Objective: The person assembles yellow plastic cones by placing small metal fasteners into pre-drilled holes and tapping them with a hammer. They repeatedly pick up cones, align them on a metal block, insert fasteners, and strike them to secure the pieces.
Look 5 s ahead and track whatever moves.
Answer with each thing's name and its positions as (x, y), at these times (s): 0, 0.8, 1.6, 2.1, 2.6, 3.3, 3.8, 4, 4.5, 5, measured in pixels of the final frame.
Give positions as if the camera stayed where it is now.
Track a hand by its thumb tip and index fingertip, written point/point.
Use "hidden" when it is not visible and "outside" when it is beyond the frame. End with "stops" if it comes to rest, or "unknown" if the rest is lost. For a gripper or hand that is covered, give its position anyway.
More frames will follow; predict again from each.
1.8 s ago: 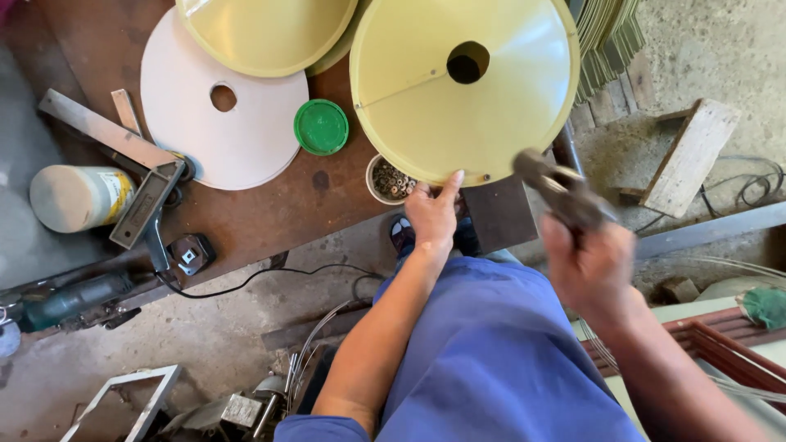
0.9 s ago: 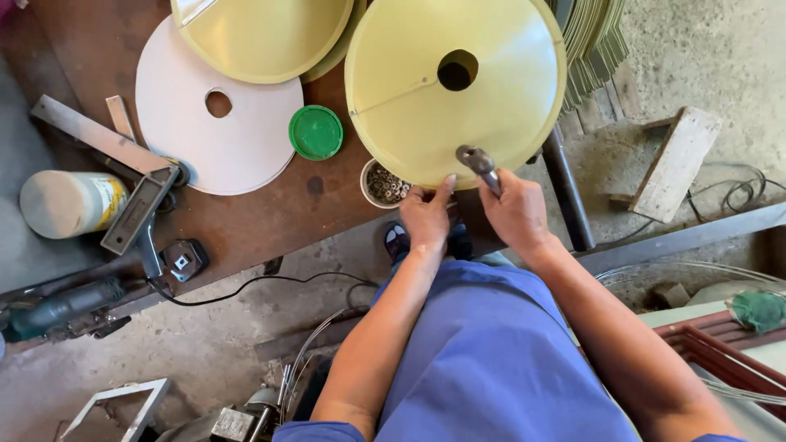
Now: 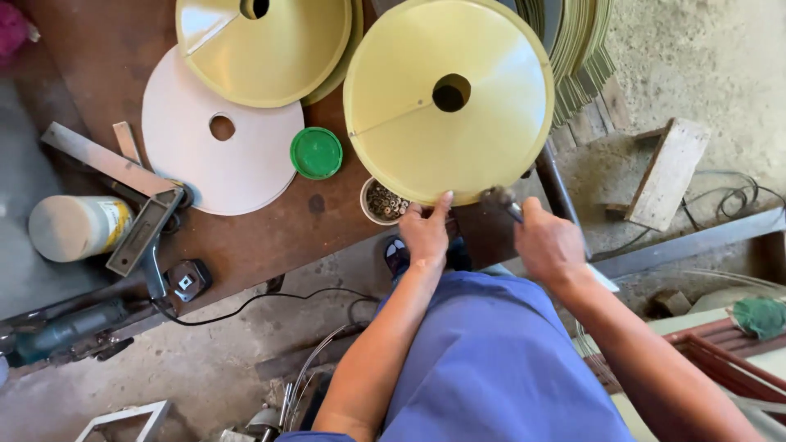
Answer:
steel ball-peen hammer: (526, 221) (522, 219) (460, 204) (418, 201) (587, 171) (533, 202) stops
yellow cone with riveted rim: (448, 101) (439, 99) (437, 106) (437, 106) (437, 106) (442, 124) (436, 82) (443, 67) (423, 155) (432, 155)
left hand: (448, 193)/(437, 192) (442, 195)/(434, 194) (421, 216)/(429, 213) (345, 223)/(345, 217) (346, 175)/(336, 176) (333, 157)/(345, 150) (296, 118)/(316, 109) (288, 119)/(311, 102) (343, 153)/(373, 133) (292, 150)/(313, 144)
right hand: (520, 223)/(531, 216) (519, 222)/(528, 215) (442, 208)/(455, 218) (408, 200)/(420, 208) (577, 166)/(583, 167) (582, 96)/(534, 109) (565, 12)/(546, 16) (595, 9)/(575, 4) (644, 28)/(504, 95) (545, 72)/(519, 75)

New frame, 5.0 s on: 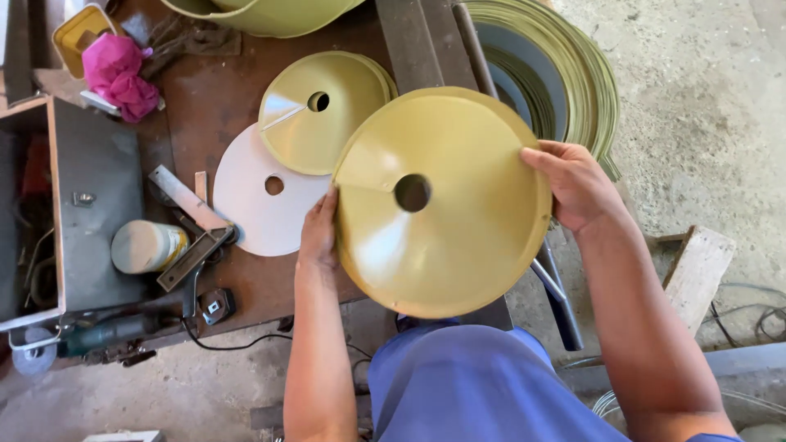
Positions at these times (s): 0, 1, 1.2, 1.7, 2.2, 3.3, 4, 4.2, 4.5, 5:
yellow cone with riveted rim: (437, 201) (421, 92) (349, 103) (225, 125) (207, 113) stops
yellow cone with pale underside: (321, 110) (321, 110) (321, 110) (321, 110) (345, 110) (344, 159) (374, 113) (378, 104) (393, 98) (398, 99)
flat disc with white and yellow faces: (274, 185) (274, 185) (274, 185) (274, 185) (274, 185) (274, 185) (267, 172) (290, 164) (299, 165) (293, 167)
left hand: (333, 188)/(350, 187) (360, 187)/(371, 188) (349, 161)/(353, 156) (246, 176)/(248, 174) (271, 186)/(278, 190) (346, 197)/(318, 180) (340, 181)/(329, 173) (368, 162)/(365, 163) (351, 173)/(332, 168) (352, 228)/(325, 180)
right hand: (529, 150)/(512, 151) (492, 114)/(478, 109) (433, 123)/(425, 121) (341, 138)/(348, 116) (330, 129)/(346, 112) (328, 153)/(352, 147) (379, 110)/(389, 118) (381, 107)/(390, 117) (396, 99)/(398, 108) (399, 97)/(403, 112)

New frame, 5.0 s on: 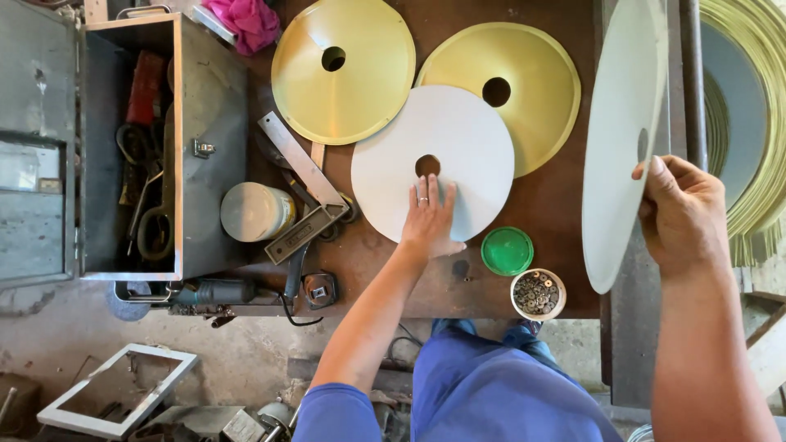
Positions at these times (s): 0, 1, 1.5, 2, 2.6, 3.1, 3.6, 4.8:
steel ball-peen hammer: (692, 360) (692, 360) (692, 360) (692, 360) (692, 360) (692, 360) hidden (703, 314)
yellow cone with pale underside: (624, 145) outside outside (745, 269) (752, 223) (528, 194) (463, 170) (463, 170)
flat disc with white and yellow faces: (429, 166) (672, 265) (729, 312) (623, 311) (666, 308) (666, 308) (666, 308) (670, 296)
left hand: (461, 249)/(447, 181) (586, 306)/(611, 283) (649, 334)/(681, 321) (505, 241)/(510, 229) (494, 243)/(476, 238) (438, 234)/(438, 219) (441, 240)/(432, 236) (546, 259)/(518, 248)
right hand: (653, 161)/(638, 177) outside outside (718, 280)/(753, 269) (742, 240)/(759, 233) outside/(781, 257) (653, 325)/(666, 309) (662, 296)/(664, 311)

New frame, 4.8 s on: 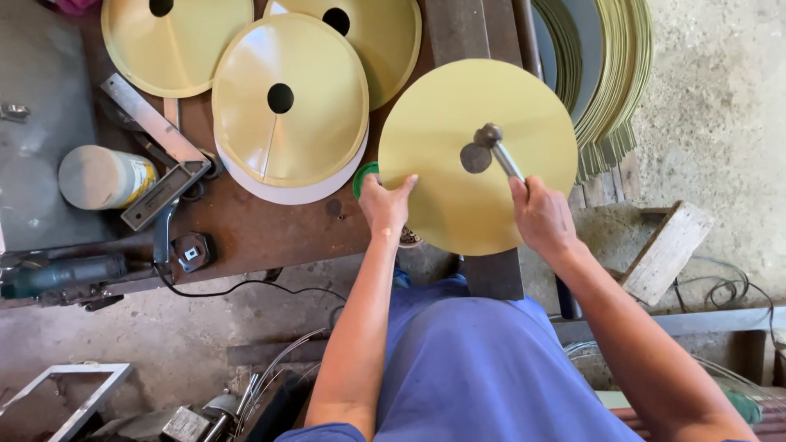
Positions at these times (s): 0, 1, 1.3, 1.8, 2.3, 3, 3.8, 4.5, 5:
steel ball-peen hammer: (507, 165) (510, 185) (521, 193) (598, 180) (554, 256) stops
yellow cone with pale underside: (289, 101) (289, 101) (289, 101) (289, 101) (289, 101) (303, 98) (297, 58) (423, 158) (482, 116)
flat disc with white and yellow faces: (476, 157) (482, 157) (474, 155) (463, 164) (461, 122) (486, 134) (462, 81) (442, 96) (442, 96)
left hand: (413, 178)/(389, 177) (417, 172)/(392, 172) (409, 167)/(381, 170) (385, 174)/(375, 182) (394, 186)/(400, 185) (328, 132)/(298, 96) (265, 83)/(302, 95) (347, 181)/(385, 159) (349, 182)/(393, 138)
right hand: (513, 180)/(525, 197) (513, 200)/(525, 218) (518, 206)/(530, 224) (575, 190)/(576, 204) (549, 185)/(543, 190) (562, 187)/(555, 191) (535, 131)/(530, 137) (521, 161)/(508, 152) (563, 150)/(556, 140)

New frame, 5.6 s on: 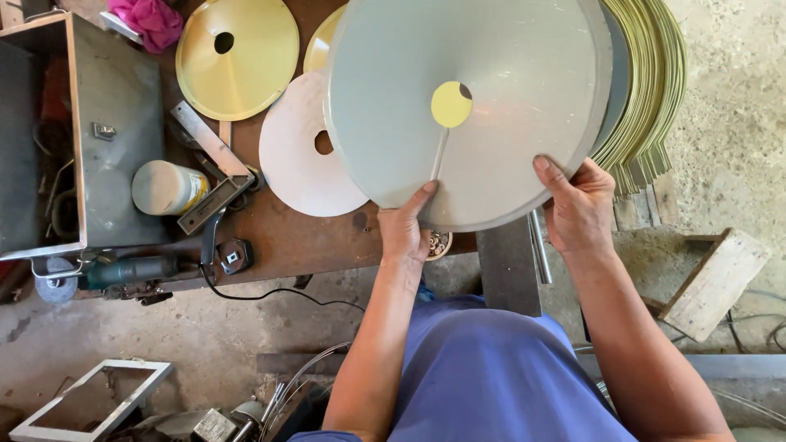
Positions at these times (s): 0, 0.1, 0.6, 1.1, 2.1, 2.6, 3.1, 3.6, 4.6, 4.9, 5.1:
yellow cone with pale underside: (464, 98) (463, 98) (449, 106) (446, 104) (517, 111) (503, 111) (492, 110) (486, 111) (507, 129) (507, 155) (504, 152)
flat disc with white and yellow faces: (450, 106) (450, 106) (450, 106) (450, 106) (450, 106) (450, 106) (450, 106) (450, 106) (500, 132) (499, 157) hidden
left hand: (432, 185)/(415, 166) (429, 184)/(414, 167) (425, 186)/(411, 171) (425, 184)/(409, 166) (460, 194)/(465, 162) (419, 204)/(432, 201) (473, 205)/(459, 179) (472, 205)/(459, 183) (451, 222)/(457, 221) (421, 228)/(427, 231) (416, 203)/(411, 202)
right hand: (545, 163)/(543, 151) (542, 164)/(541, 153) (530, 158)/(527, 146) (531, 157)/(531, 147) (499, 214)/(501, 177) (553, 192)/(543, 157) (540, 201)/(527, 168) (535, 204)/(524, 170) (557, 194)/(549, 171) (562, 214)/(548, 214) (563, 200)/(557, 231)

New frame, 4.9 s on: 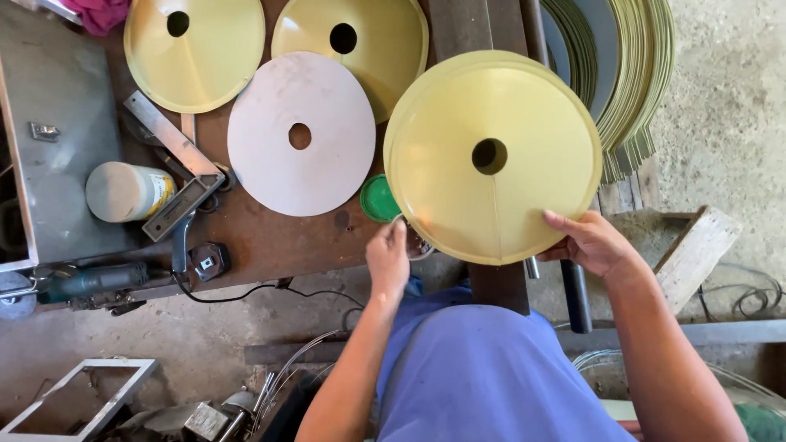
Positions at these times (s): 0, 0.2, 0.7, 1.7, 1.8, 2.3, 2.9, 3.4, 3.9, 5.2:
yellow cone with pale underside: (495, 160) (491, 155) (486, 151) (483, 147) (484, 147) (483, 147) (483, 149) (483, 145) stops
left hand: (404, 227)/(411, 227) (398, 201)/(392, 198) (394, 194)/(404, 195) (392, 190)/(397, 188) (394, 189)/(398, 189) (393, 189)/(397, 190) (394, 188)/(397, 190) (392, 187)/(399, 188) (392, 186)/(399, 187) (377, 182)/(385, 189)
right hand: (552, 212)/(537, 208) (553, 195)/(546, 225) (570, 196)/(558, 197) (571, 192)/(563, 191) (570, 191)/(563, 190) (570, 190)/(563, 190) (569, 191)/(562, 190) (571, 189)/(565, 188) (570, 189)/(567, 187) (577, 156)/(573, 158)

